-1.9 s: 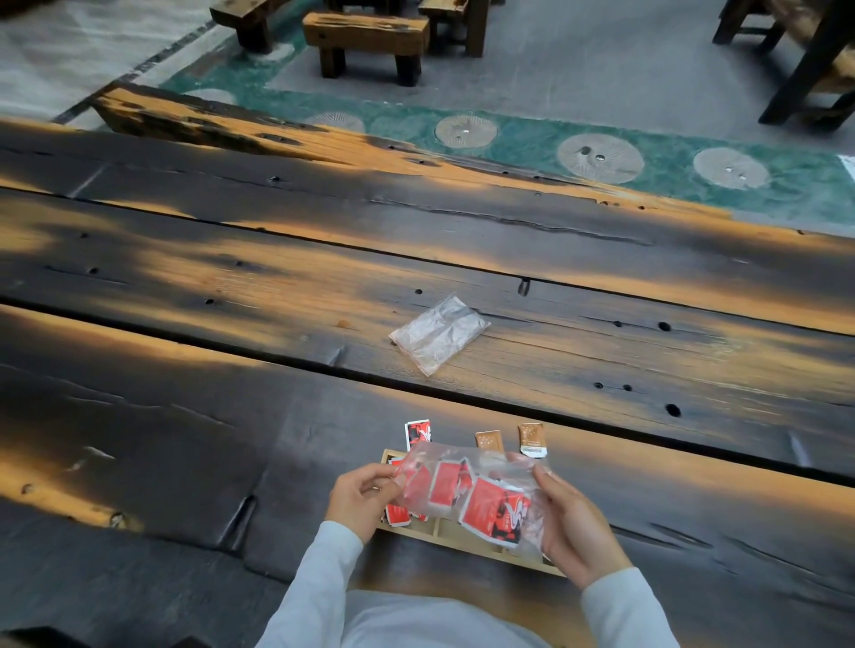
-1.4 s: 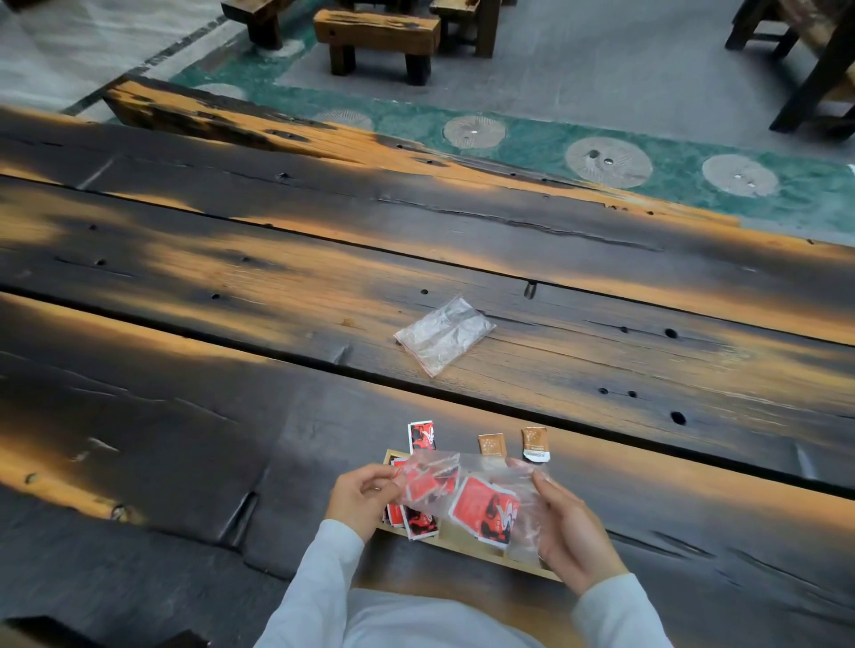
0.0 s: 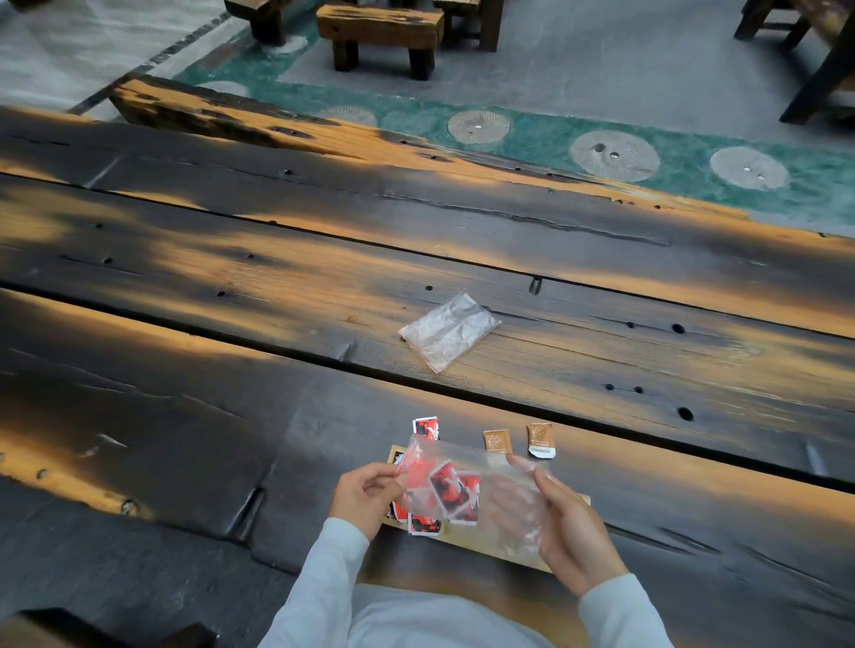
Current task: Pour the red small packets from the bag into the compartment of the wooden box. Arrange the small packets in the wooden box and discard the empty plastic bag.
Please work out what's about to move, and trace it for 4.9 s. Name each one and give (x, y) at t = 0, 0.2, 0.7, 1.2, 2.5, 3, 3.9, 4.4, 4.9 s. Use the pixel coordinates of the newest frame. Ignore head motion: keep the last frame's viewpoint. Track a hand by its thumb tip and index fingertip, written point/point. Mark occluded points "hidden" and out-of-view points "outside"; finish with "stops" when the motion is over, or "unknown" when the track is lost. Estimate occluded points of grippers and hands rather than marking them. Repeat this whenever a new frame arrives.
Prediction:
clear zip plastic bag: (472, 497) (471, 492) (470, 492) (473, 493) (427, 323) (433, 329) stops
bunch of red packets: (436, 489) (427, 487) (412, 488) stops
single red packet: (426, 429) (426, 429) (426, 429) (426, 429) (426, 429) (426, 429) (426, 429) (420, 404) (418, 411)
left hand: (402, 485)/(403, 479) (402, 483)/(402, 477) (398, 483)/(400, 475) (399, 488)/(390, 448) (407, 334)/(399, 329) (399, 378)/(387, 371) (409, 430)/(414, 418) (420, 395)/(415, 392) (408, 414)/(407, 402)
right hand: (536, 472)/(509, 462) (532, 469)/(506, 461) (525, 464)/(498, 456) (529, 457)/(503, 444) (484, 511)/(482, 499) (490, 505)/(489, 504) (428, 418)/(433, 423) (421, 407)/(413, 398) (431, 416)/(438, 409)

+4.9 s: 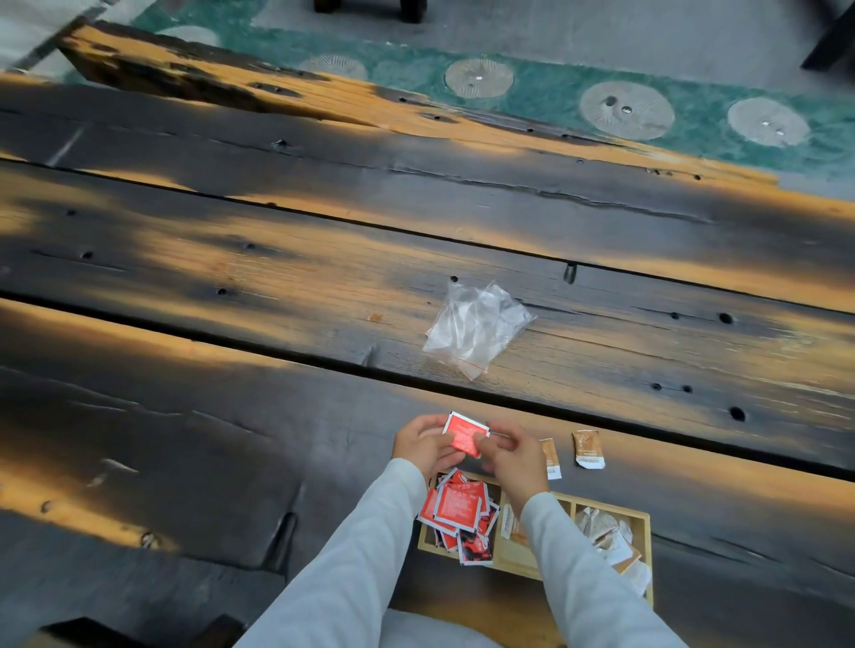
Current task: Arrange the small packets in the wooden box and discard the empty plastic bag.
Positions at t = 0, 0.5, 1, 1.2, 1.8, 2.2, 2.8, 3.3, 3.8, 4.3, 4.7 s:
single red packet: (465, 433) (466, 513) (467, 522) (466, 522) hidden hidden hidden hidden hidden (459, 520) (459, 520)
brown and white packet: (549, 458) (549, 458) (549, 458) (549, 458) (549, 458) (549, 458) (549, 461) (544, 448) (535, 490) (530, 532) (528, 544)
left hand: (455, 438)/(453, 423) (438, 508)/(436, 485) (446, 521)/(447, 505) (447, 506)/(447, 496) (517, 459)/(531, 445) (527, 456)/(531, 435) (547, 457)/(542, 437) (541, 458)/(543, 440) (519, 500)/(527, 492) (514, 538)/(513, 525) (515, 545)/(509, 529)
right hand: (479, 437)/(485, 428) (481, 507)/(485, 491) (473, 516)/(487, 495) (482, 514)/(494, 494) (577, 475)/(567, 460) (588, 466)/(564, 460) (558, 463)/(548, 464) (552, 448)/(557, 449) (554, 491)/(556, 495) (561, 530)/(556, 523) (557, 540)/(563, 525)

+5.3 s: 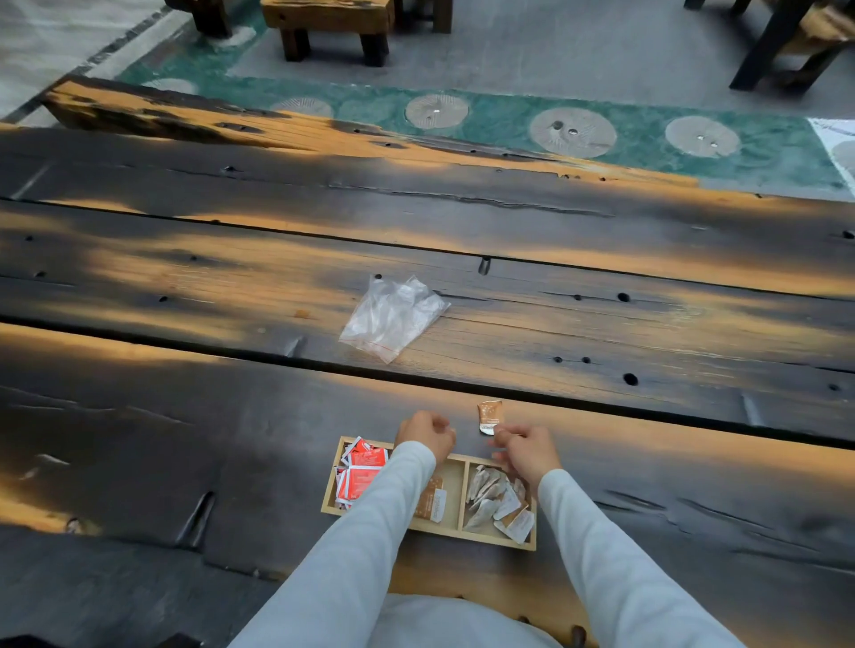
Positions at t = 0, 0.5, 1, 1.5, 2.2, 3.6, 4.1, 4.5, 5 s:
crumpled clear plastic bag: (410, 311) (410, 311) (410, 311) (410, 311) (410, 311) (410, 311) (410, 311) (410, 311) (391, 323)
brown and white packet: (490, 417) (490, 417) (494, 428) (494, 427) (493, 458) (492, 498) stops
left hand: (450, 432)/(449, 426) (474, 418)/(468, 403) (489, 426)/(484, 416) (494, 428)/(493, 415) (484, 465)/(477, 463) (463, 488)/(465, 473) (356, 344)/(345, 337) (367, 306)/(351, 301) (374, 304)/(372, 302)
right hand: (499, 440)/(493, 436) (516, 424)/(512, 416) (495, 431)/(492, 422) (499, 430)/(489, 424) (504, 464)/(511, 459) (534, 475)/(546, 482) (452, 373)/(469, 368) (407, 326)/(434, 332) (388, 309)/(404, 320)

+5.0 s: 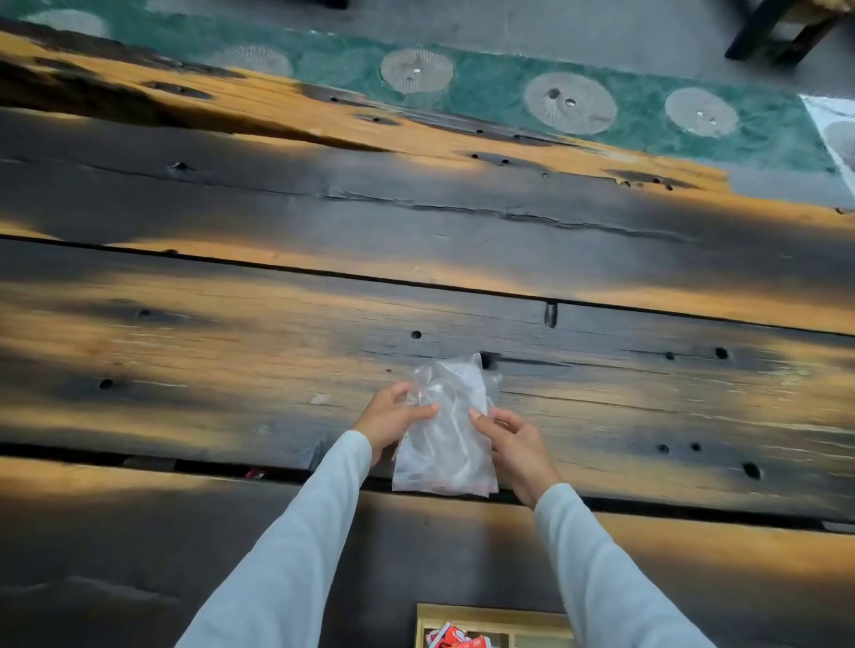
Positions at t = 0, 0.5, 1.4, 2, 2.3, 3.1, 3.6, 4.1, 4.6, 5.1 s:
clear zip plastic bag: (445, 430) (529, 485) outside outside outside outside hidden outside outside outside
crumpled clear plastic bag: (456, 420) (536, 479) outside outside outside hidden hidden outside outside outside
left hand: (444, 409)/(427, 392) (534, 474)/(523, 459) outside unknown
right hand: (464, 417)/(475, 416) (580, 486)/(564, 480) outside unknown

